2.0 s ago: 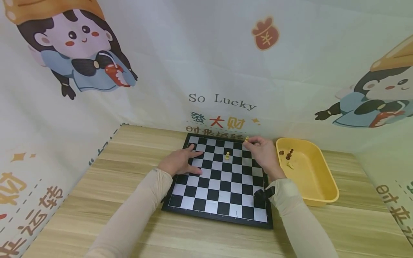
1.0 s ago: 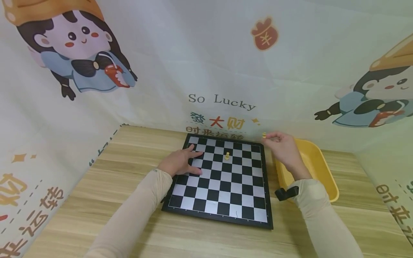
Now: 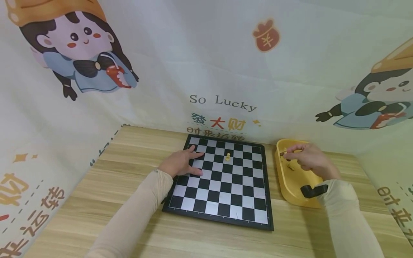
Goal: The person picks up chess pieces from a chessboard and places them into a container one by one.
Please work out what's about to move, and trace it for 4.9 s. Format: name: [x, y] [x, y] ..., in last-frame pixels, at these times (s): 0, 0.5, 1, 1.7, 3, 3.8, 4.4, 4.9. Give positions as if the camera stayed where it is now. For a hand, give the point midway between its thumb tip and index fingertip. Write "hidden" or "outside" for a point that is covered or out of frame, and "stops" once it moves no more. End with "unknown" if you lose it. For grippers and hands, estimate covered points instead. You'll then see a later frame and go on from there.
small cream chess piece: [283, 153] [286, 161] [286, 164] [286, 165] hidden [283, 164] stops
right hand: [274, 153] [277, 158] [275, 161] [274, 162] [248, 147] [227, 146] [222, 151] [220, 155]

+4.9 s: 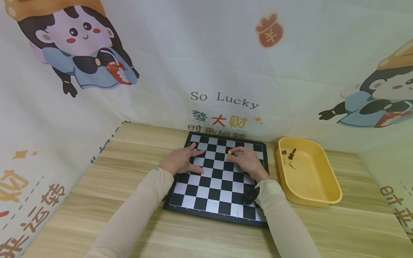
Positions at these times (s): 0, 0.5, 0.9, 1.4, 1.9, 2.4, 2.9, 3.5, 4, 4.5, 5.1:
cream chess pawn: [230, 154] [229, 154] [229, 153] [229, 153] [234, 149] [245, 146] [257, 144] [269, 144] [281, 146] [289, 149] [287, 155]
right hand: [221, 153] [221, 154] [221, 153] [221, 153] [226, 149] [236, 146] [246, 145] [258, 145] [269, 148] [277, 150] [277, 155]

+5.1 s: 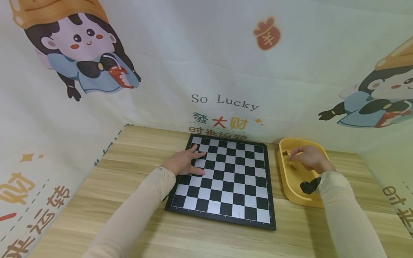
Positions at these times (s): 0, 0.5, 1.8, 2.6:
right hand: [278, 156] [278, 158] [275, 149] [263, 146]

